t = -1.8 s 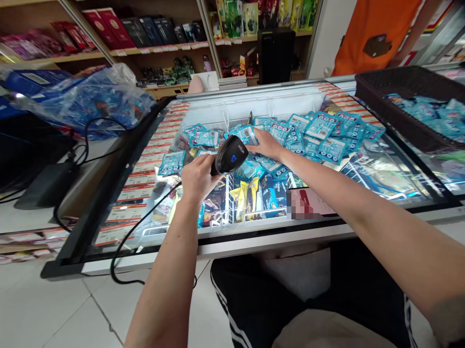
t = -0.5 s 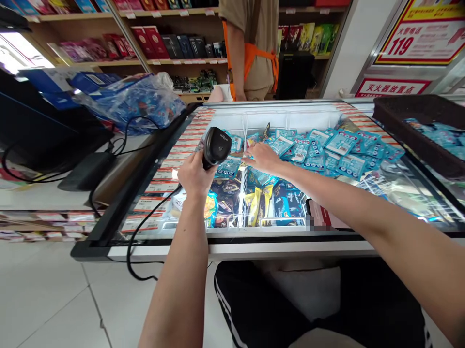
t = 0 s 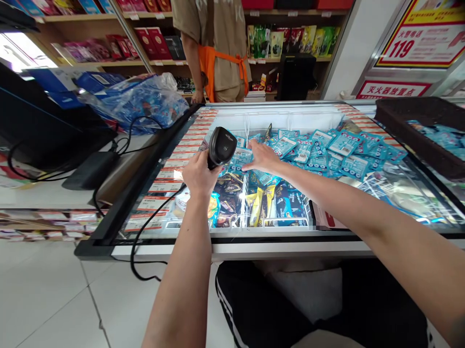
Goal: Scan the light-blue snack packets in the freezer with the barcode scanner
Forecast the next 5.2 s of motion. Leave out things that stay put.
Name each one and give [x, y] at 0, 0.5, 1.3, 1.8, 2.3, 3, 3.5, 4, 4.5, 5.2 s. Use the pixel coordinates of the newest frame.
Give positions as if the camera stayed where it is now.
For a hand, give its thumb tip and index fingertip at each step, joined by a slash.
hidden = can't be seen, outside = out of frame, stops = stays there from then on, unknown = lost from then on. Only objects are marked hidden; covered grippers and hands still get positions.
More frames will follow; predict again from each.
black barcode scanner: [221, 148] [244, 154] [258, 156] [259, 157] [256, 157] [218, 148] [186, 146] [191, 148] [201, 149] [220, 149]
light-blue snack packet: [241, 159] [276, 148] [279, 146] [278, 146] [278, 145] [279, 147] hidden hidden hidden hidden
light-blue snack packet: [232, 142] [232, 142] [232, 142] [232, 142] [232, 142] [232, 142] [232, 142] [232, 152] [232, 164] [273, 142]
left hand: [221, 163]/[211, 155] [238, 168]/[234, 158] [250, 170]/[247, 160] [252, 171]/[248, 162] [248, 170]/[245, 158] [220, 163]/[209, 157] [194, 157]/[181, 156] [200, 158]/[186, 160] [207, 160]/[194, 159] [224, 165]/[210, 158]
right hand: [242, 170]/[247, 149] [279, 153]/[283, 142] [279, 157]/[280, 145] [279, 157]/[280, 144] [280, 157]/[279, 140] [282, 151]/[284, 134] [236, 143]/[237, 131] unknown

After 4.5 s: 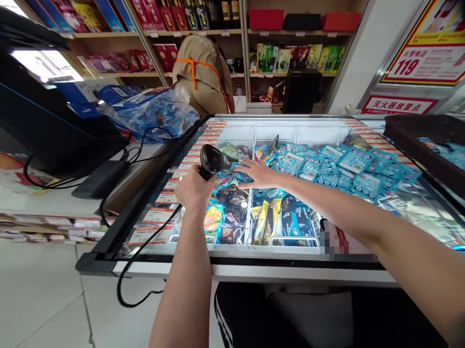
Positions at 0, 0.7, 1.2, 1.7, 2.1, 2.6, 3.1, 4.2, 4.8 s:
black barcode scanner: [211, 161] [231, 162] [250, 168] [266, 171] [273, 175] [269, 173] [241, 163] [233, 160] [239, 164]
light-blue snack packet: [241, 176] [283, 157] [295, 159] [297, 161] [296, 159] [297, 159] [299, 162] [303, 161] hidden
light-blue snack packet: hidden [254, 174] [254, 174] [254, 174] [254, 174] [254, 174] [254, 174] [255, 172] [277, 156]
left hand: [217, 173]/[204, 171] [233, 178]/[220, 170] [243, 181]/[239, 169] [256, 184]/[255, 173] [265, 188]/[263, 177] [260, 187]/[257, 176] [241, 178]/[230, 169] [235, 177]/[224, 168] [239, 179]/[229, 170]
right hand: [239, 189]/[233, 170] [279, 162]/[279, 159] [310, 157]/[303, 156] [304, 166]/[301, 150] [304, 167]/[302, 149] [305, 167]/[302, 149] [307, 165]/[300, 153] [258, 183]/[262, 163] [282, 161]/[285, 156]

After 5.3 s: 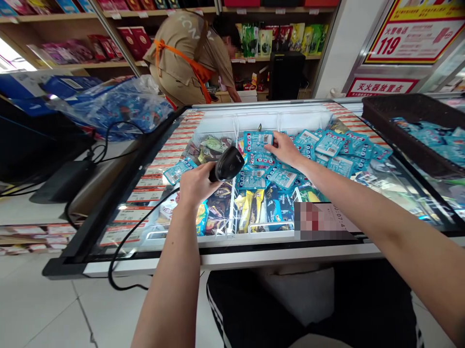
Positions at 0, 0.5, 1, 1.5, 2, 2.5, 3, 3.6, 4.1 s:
black barcode scanner: [228, 164] [235, 166] [241, 166] [210, 151] [202, 152] [203, 151] [204, 151] [217, 154] [231, 161]
light-blue snack packet: [258, 141] [256, 145] [255, 147] [260, 147] [260, 153] hidden hidden hidden hidden
light-blue snack packet: [227, 167] [227, 167] [227, 167] [227, 167] [227, 167] [227, 167] [229, 166] [241, 140] [253, 145]
left hand: [222, 179]/[218, 168] [226, 180]/[224, 169] [233, 181]/[231, 170] [213, 168]/[201, 161] [207, 166]/[194, 161] [208, 166]/[196, 162] [208, 165]/[195, 161] [217, 170]/[206, 162] [225, 176]/[219, 165]
right hand: [263, 147]/[269, 146] [262, 150]/[267, 148] [261, 152]/[267, 149] [267, 149]/[266, 133] [269, 153]/[267, 139] [247, 159]/[244, 157] [234, 174]/[239, 155] [247, 143]/[248, 138] [261, 145]/[263, 143]

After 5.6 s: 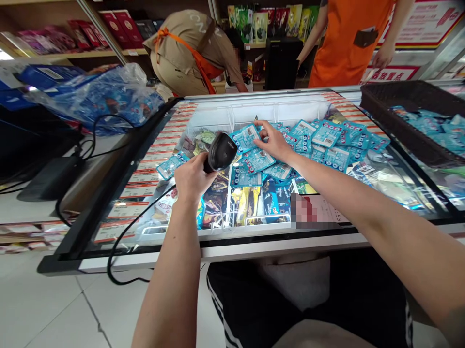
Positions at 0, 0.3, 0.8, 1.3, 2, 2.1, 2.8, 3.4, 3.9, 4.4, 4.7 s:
black barcode scanner: [220, 153] [195, 145] [132, 147] [105, 150] [134, 147] [143, 145] [229, 155] [232, 157] [210, 147] [219, 145] [226, 145]
light-blue snack packet: [246, 137] [246, 142] [230, 154] hidden hidden hidden hidden hidden hidden hidden hidden
light-blue snack packet: [172, 165] [172, 165] [172, 165] [172, 165] [193, 159] [199, 151] [254, 134] [256, 135] [256, 138] [262, 136] [262, 136]
left hand: [216, 169]/[209, 158] [202, 162]/[188, 156] [155, 157]/[139, 161] [137, 158]/[124, 164] [158, 159]/[144, 161] [166, 158]/[151, 159] [222, 171]/[217, 159] [222, 172]/[218, 160] [212, 166]/[200, 154] [217, 163]/[207, 145] [243, 165]/[227, 136]
right hand: [256, 141]/[253, 125] [254, 141]/[251, 133] [228, 154]/[225, 150] [192, 173]/[179, 163] [206, 166]/[204, 150] [211, 156]/[206, 143] [262, 139]/[262, 127] [263, 139]/[262, 127] [266, 140]/[265, 128] [297, 143]/[293, 126] [318, 151]/[323, 110]

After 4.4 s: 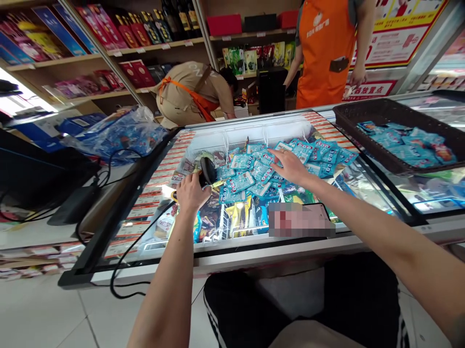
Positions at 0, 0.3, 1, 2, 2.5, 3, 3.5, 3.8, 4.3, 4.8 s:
black barcode scanner: [206, 172] [204, 177] [204, 177] [204, 177] [201, 175] [424, 151] [282, 162] [274, 162] [277, 168] [274, 172]
light-blue snack packet: hidden hidden hidden hidden hidden [252, 179] [227, 175] [233, 172] [242, 167] [242, 167]
left hand: [209, 185]/[200, 170] [226, 187]/[211, 165] [265, 203]/[254, 183] [257, 184]/[263, 196] [212, 188]/[201, 183] [301, 196]/[293, 174] [241, 185]/[229, 179] unknown
right hand: [273, 165]/[268, 151] [287, 171]/[284, 140] [305, 184]/[307, 153] [342, 155]/[332, 192] [305, 170]/[297, 200] [376, 166]/[357, 164] [285, 177]/[286, 175] [281, 177]/[277, 172] [281, 179]/[279, 172] [279, 182]/[278, 174]

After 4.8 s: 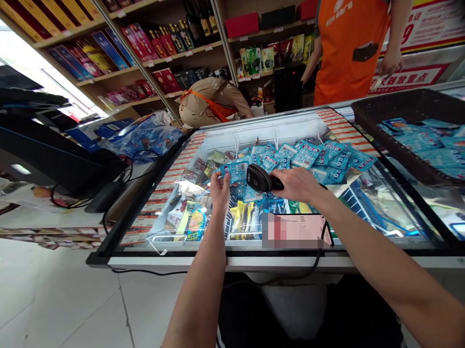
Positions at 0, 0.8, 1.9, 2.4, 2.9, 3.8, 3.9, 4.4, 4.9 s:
light-blue snack packet: [234, 172] [233, 174] [179, 191] [195, 191] [195, 191] [195, 191] [195, 191] [195, 191] hidden
light-blue snack packet: hidden hidden [206, 184] [223, 172] [221, 169] [233, 171] [233, 171] [234, 171] [206, 171]
left hand: [230, 174]/[226, 175] [229, 174]/[226, 174] [195, 185]/[184, 181] [224, 172]/[216, 166] [218, 175]/[213, 166] [228, 176]/[224, 166] [229, 176]/[225, 166] [229, 177]/[226, 167] [201, 174]/[193, 166]

